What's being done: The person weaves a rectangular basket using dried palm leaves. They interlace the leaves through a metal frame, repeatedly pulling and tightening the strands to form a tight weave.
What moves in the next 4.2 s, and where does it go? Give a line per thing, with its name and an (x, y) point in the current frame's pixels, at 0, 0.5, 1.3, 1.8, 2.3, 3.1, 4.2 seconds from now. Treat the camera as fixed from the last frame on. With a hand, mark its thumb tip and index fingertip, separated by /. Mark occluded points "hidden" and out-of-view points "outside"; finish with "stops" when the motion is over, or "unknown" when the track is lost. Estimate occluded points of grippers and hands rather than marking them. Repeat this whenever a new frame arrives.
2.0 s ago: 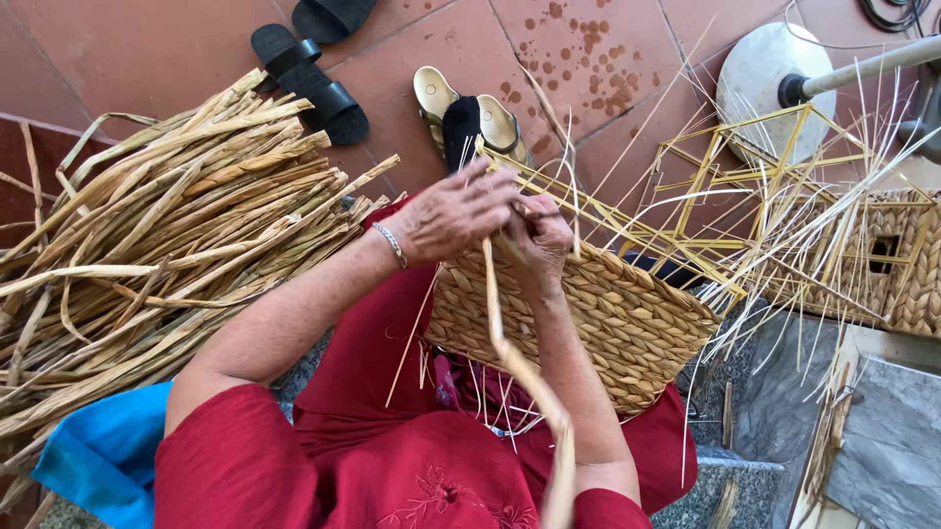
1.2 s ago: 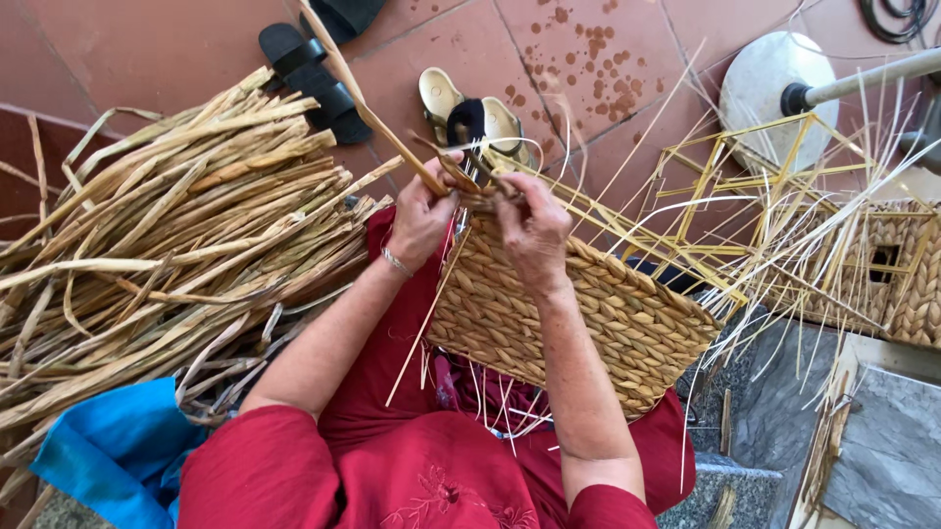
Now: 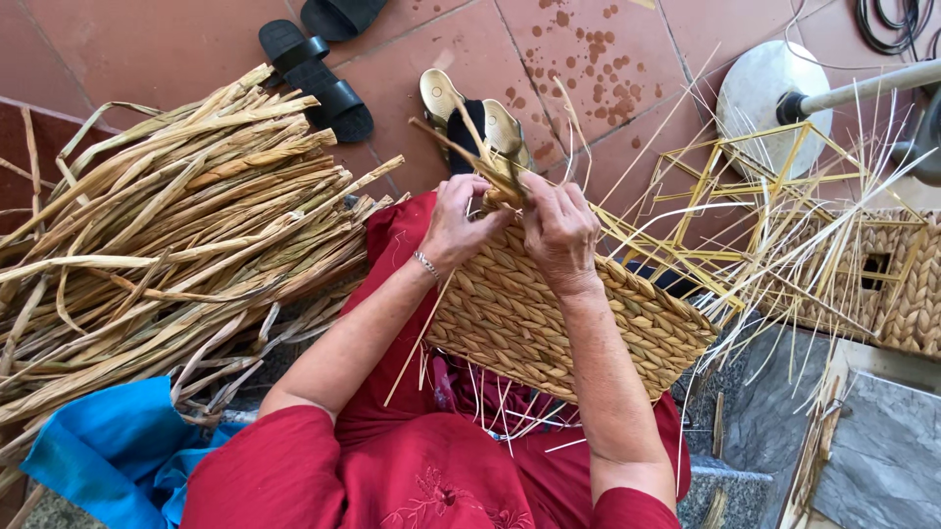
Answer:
woven basket with metal frame: (573, 301) (574, 293) (582, 296) (582, 299) (583, 303) (604, 322) (599, 310)
dried palm leaf strand: (470, 132) (471, 135) (474, 173) (489, 182) (567, 287) (532, 219) (546, 296)
left hand: (504, 210)/(487, 186) (493, 174)/(493, 163) (495, 196)/(490, 181) (495, 190)/(491, 179) (501, 189)/(505, 170) (533, 208)/(523, 197) (524, 220)/(521, 213)
right hand: (532, 200)/(527, 180) (522, 200)/(514, 181) (517, 183)/(506, 176) (540, 216)/(535, 215) (618, 378)/(640, 394) (532, 242)/(531, 230) (557, 229)/(575, 233)

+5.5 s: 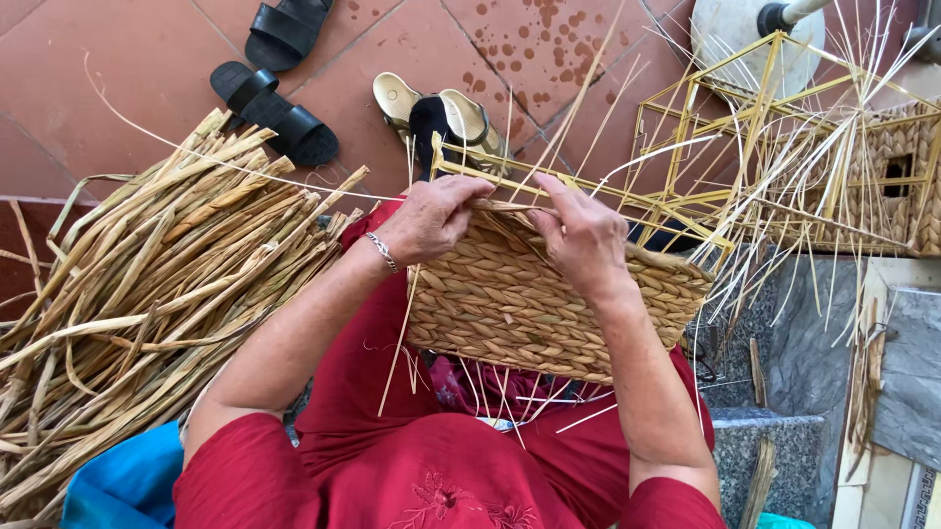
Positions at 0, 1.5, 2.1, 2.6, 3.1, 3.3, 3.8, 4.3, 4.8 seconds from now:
woven basket with metal frame: (559, 282) (553, 277) (555, 277) (555, 280) (549, 272) (531, 264) (531, 268) (552, 256) (552, 256)
dried palm leaf strand: (509, 229) (511, 214) (543, 278) (537, 272) (523, 264) stops
dried palm leaf strand: hidden hidden hidden hidden hidden (177, 283) (225, 254) (326, 289) (715, 354)
left hand: (473, 208)/(490, 184) (497, 182)/(508, 165) (512, 229)/(507, 202) (498, 214)/(498, 204) (487, 190)/(480, 140) (324, 188)/(320, 171) (261, 227)/(259, 224) (277, 321)/(280, 315) (477, 225)/(481, 199)
right hand: (529, 212)/(536, 178) (526, 226)/(531, 209) (534, 208)/(544, 209) (521, 203)/(546, 205) (528, 221)/(552, 235) (543, 227)/(566, 237) (536, 238)/(547, 240) (404, 265)/(395, 243) (892, 283)/(869, 273)

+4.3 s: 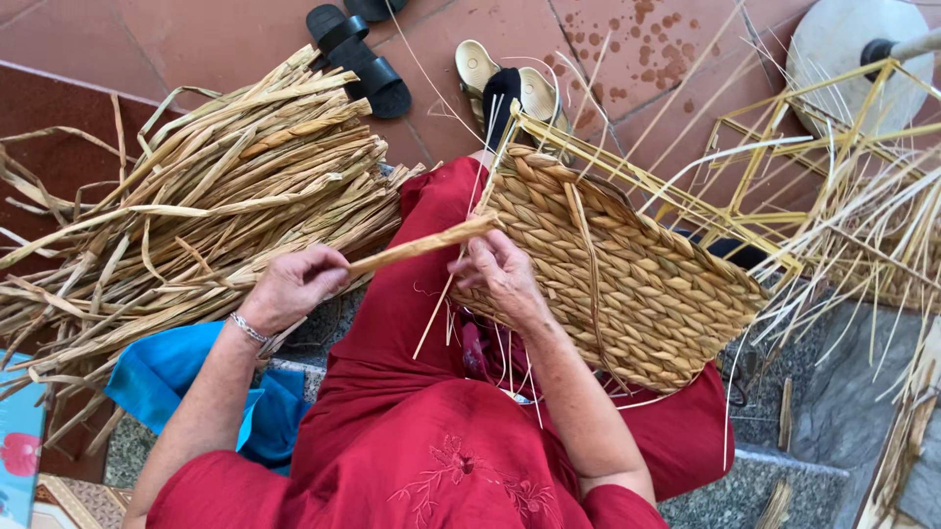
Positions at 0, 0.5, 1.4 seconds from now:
woven basket with metal frame: (610, 264) (610, 264) (620, 294)
dried palm leaf strand: (588, 257) (588, 257) (538, 264)
dried palm leaf strand: (404, 250) (787, 398) (753, 325)
left hand: (347, 272)/(350, 267) (562, 218)/(572, 194) (606, 204)/(615, 196)
right hand: (480, 243)/(473, 221) outside (620, 212)/(637, 216)

